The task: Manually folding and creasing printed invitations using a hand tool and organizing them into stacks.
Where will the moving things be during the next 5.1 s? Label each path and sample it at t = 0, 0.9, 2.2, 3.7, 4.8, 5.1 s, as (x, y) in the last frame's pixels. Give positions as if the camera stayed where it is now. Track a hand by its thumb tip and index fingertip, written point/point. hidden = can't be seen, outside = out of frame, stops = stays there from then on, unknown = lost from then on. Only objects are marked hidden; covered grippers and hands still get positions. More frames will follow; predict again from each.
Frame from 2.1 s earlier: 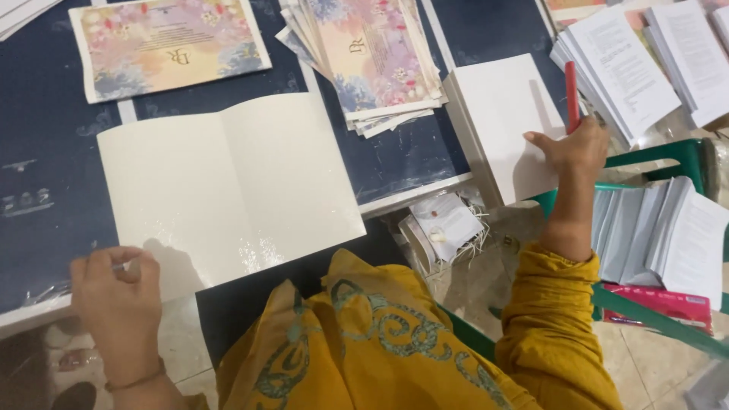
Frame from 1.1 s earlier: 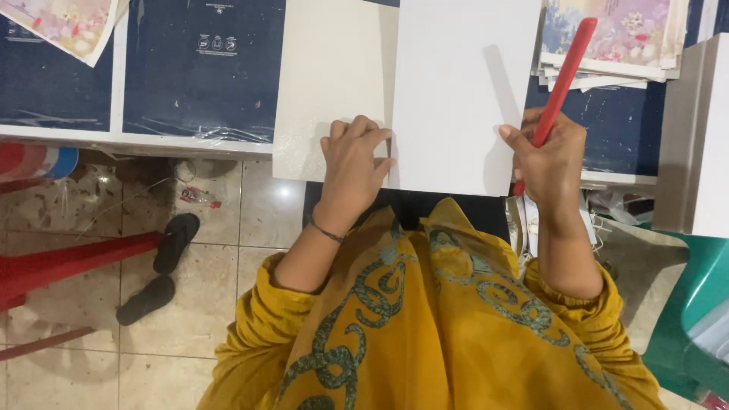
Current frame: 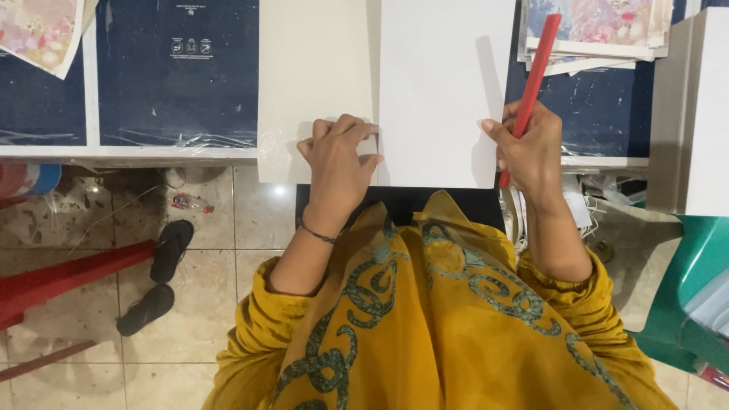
red creasing stick: (529, 100) (506, 98) (490, 76) outside (544, 115) (506, 159)
floral folded invitation: (376, 89) (376, 93) (429, 86) outside outside outside
floral folded invitation: outside outside outside outside (453, 150) (430, 143)
left hand: (376, 159)/(378, 136) (371, 221)/(383, 196) (446, 199)/(466, 172) (395, 53)/(382, 3) (369, 118)/(366, 143) (455, 187)/(441, 180)
right hand: (489, 123)/(499, 119) (476, 128)/(496, 123) (486, 96)/(483, 72) outside (543, 122)/(481, 131) (496, 151)/(475, 162)

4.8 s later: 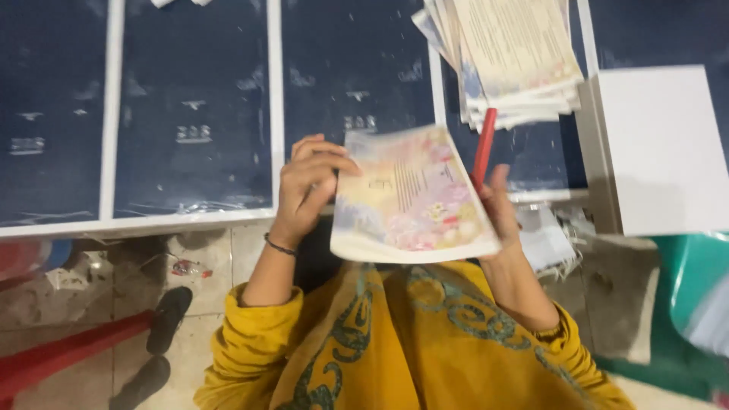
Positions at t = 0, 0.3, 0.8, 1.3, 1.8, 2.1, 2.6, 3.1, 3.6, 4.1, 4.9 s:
red creasing stick: (482, 162) (462, 199) (460, 198) (463, 190) (452, 181) (464, 140) (563, 123) outside (622, 184) (470, 146) (457, 141)
floral folded invitation: (410, 196) (393, 192) (385, 182) (386, 182) (388, 187) (366, 156) (347, 160) (348, 156) (348, 156) (339, 153) (345, 151)
white insert board: (665, 150) (665, 150) (665, 150) (665, 150) (665, 150) (665, 150) (665, 150) (662, 143) (549, 127) (392, 145) (393, 149)
left hand: (332, 177)/(337, 196) (416, 227)/(405, 222) (445, 239)/(418, 225) (438, 225)/(416, 219) (414, 215)/(407, 213) (279, 182)/(274, 179) (241, 195)/(237, 190) (233, 186)/(230, 186) (325, 199)/(329, 182) (345, 211)/(344, 193) (344, 210)/(346, 196)
right hand: (482, 168)/(436, 179) (452, 194)/(437, 205) (442, 200)/(439, 211) (438, 195)/(436, 208) (439, 202)/(446, 182) (462, 170)/(463, 156) (535, 146)/(564, 146) (688, 148)/outside (594, 156)/(605, 153) (439, 166)/(446, 153) (436, 171)/(450, 162)

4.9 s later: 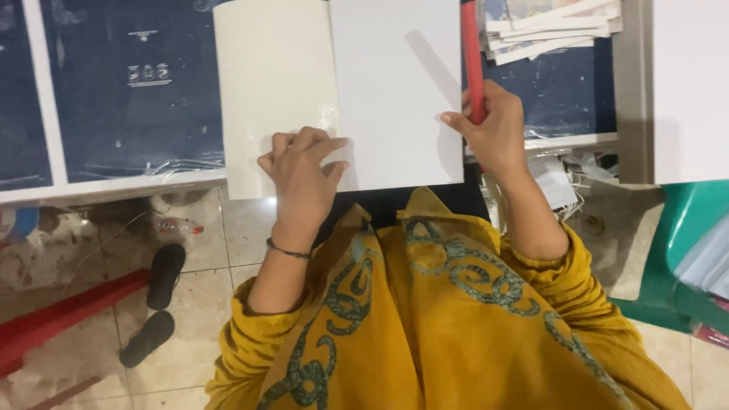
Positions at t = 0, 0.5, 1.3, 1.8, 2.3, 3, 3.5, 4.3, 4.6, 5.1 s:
red creasing stick: (474, 77) (457, 83) (458, 107) (448, 123) (446, 121) (396, 129) (555, 47) (392, 44) (335, 43) (386, 79)
floral folded invitation: (339, 93) (333, 97) (385, 86) (385, 85) (383, 84) (393, 91) (384, 98) (385, 90) (380, 85) (383, 92)
left hand: (342, 165)/(344, 149) (348, 207)/(365, 191) (423, 144)/(407, 94) (424, 141)/(408, 100) (426, 142)/(409, 99) (452, 210)/(459, 168) (458, 84)/(444, 19) (443, 203)/(458, 157) (451, 199)/(453, 168) (416, 188)/(410, 167)
right hand: (447, 116)/(464, 104) (441, 121)/(459, 111) (443, 146)/(453, 106) (440, 153)/(445, 117) (441, 153)/(446, 118) (469, 65)/(475, 55) (556, 69)/(565, 39) (350, 116)/(363, 113) (352, 46)/(338, 55) (374, 125)/(380, 123)

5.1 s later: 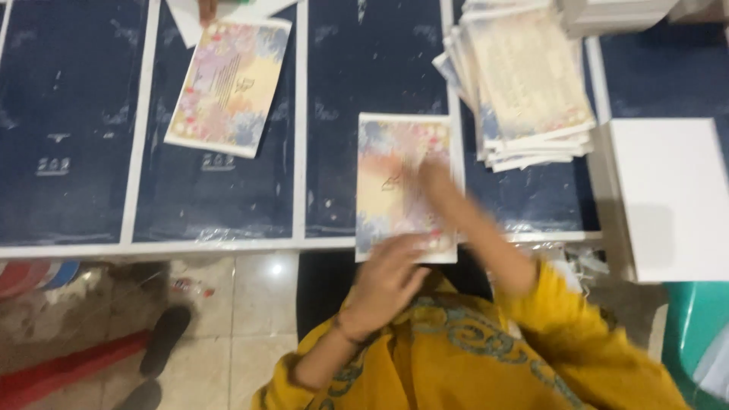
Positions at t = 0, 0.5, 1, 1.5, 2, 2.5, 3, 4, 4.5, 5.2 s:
red creasing stick: (408, 177) (496, 219) (663, 132) (529, 182) (535, 132) (497, 124) (628, 115) (509, 198) (511, 197) (504, 192)
floral folded invitation: (407, 188) (414, 187) (558, 67) (544, 80) (549, 71) (529, 89) stops
floral folded invitation: (230, 87) (230, 87) (230, 87) (230, 87) (230, 87) (230, 87) (230, 87) (230, 87) (230, 87) (216, 33)
left hand: (432, 268)/(427, 249) (394, 257)/(382, 218) (398, 258)/(381, 219) (328, 189)/(328, 182) (330, 189)/(332, 184) (330, 189)/(332, 187) (330, 189)/(334, 185) (332, 194)/(332, 189) (329, 190)/(332, 182) (246, 65)/(237, 45)
right hand: (396, 212)/(400, 210) (470, 227)/(468, 216) (629, 120)/(633, 112) (523, 190)/(535, 187) (520, 130)/(552, 108) (494, 134)/(498, 103) (617, 141)/(627, 133) (512, 194)/(526, 204) (515, 186)/(528, 207) (513, 188)/(526, 203)

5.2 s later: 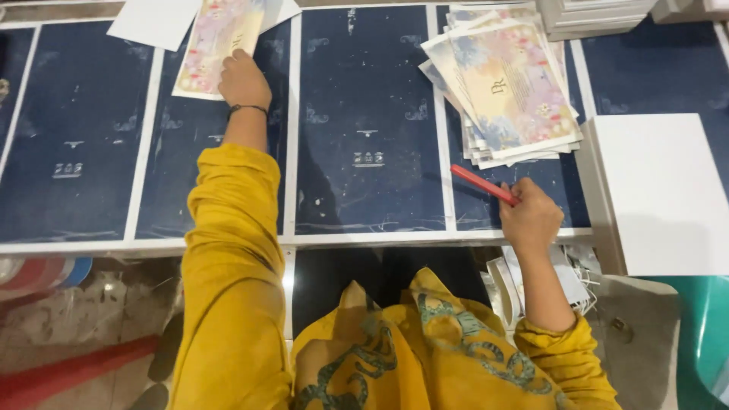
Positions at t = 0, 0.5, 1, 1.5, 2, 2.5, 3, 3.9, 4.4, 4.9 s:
red creasing stick: (497, 191) (507, 194) (457, 224) (449, 233) (438, 224) (461, 218) (486, 213) outside outside (489, 164)
floral folded invitation: (221, 46) (351, 115) (373, 192) (368, 194) (371, 205) (381, 205) (382, 200) (369, 183) (356, 180) (337, 182)
white insert board: (663, 194) (663, 194) (663, 194) (663, 194) (663, 194) (663, 194) (663, 194) (662, 189) (668, 152) (410, 166)
left hand: (248, 75)/(241, 57) (287, 151)/(297, 141) (346, 227)/(324, 200) (414, 251)/(395, 250) (411, 256)/(407, 253) (401, 247)/(398, 243) (330, 246)/(330, 240) (380, 259)/(374, 228) (361, 223)/(365, 212) (361, 223)/(359, 209)
right hand: (505, 187)/(518, 202) (461, 199)/(456, 201) (429, 237)/(427, 229) (416, 251)/(414, 237) (417, 248)/(419, 239) (450, 246)/(447, 236) (474, 240)/(475, 231) (699, 197)/outside (708, 197)/outside (453, 187)/(466, 179)

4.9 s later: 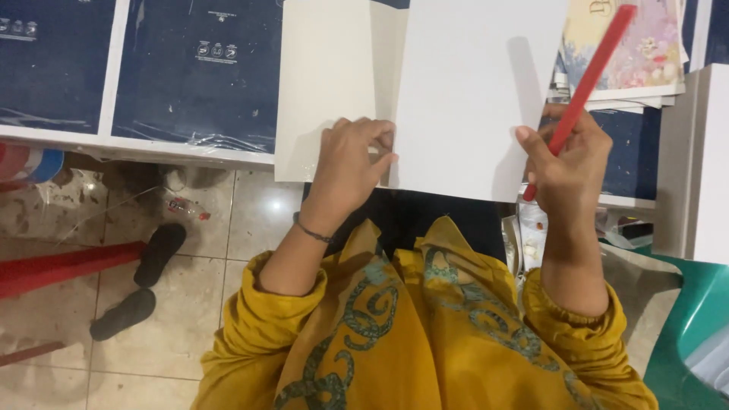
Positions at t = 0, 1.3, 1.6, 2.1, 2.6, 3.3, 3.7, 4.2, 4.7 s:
red creasing stick: (578, 102) (515, 111) (491, 100) (484, 145) (533, 126) (407, 120) (403, 123) (403, 122) (595, 56)
floral folded invitation: (382, 97) (391, 97) (378, 89) (441, 99) (440, 91) (407, 127) (404, 128) (405, 131) (390, 49)
white insert board: (476, 91) (457, 101) (440, 99) hidden hidden hidden hidden hidden hidden
left hand: (393, 157)/(394, 139) (371, 227)/(381, 200) (356, 149)/(355, 114) (456, 169)/(450, 115) (458, 184)/(473, 141) (346, 182)/(356, 183) (342, 184)/(356, 184) (370, 197)/(370, 186) (381, 163)/(399, 128)
right hand: (519, 127)/(537, 120) (490, 140)/(511, 133) (475, 133)/(496, 130) (468, 179)/(491, 136) (507, 150)/(508, 140) (374, 142)/(383, 92) (373, 145)/(380, 93) (377, 145)/(382, 95) (588, 62)/(576, 56)

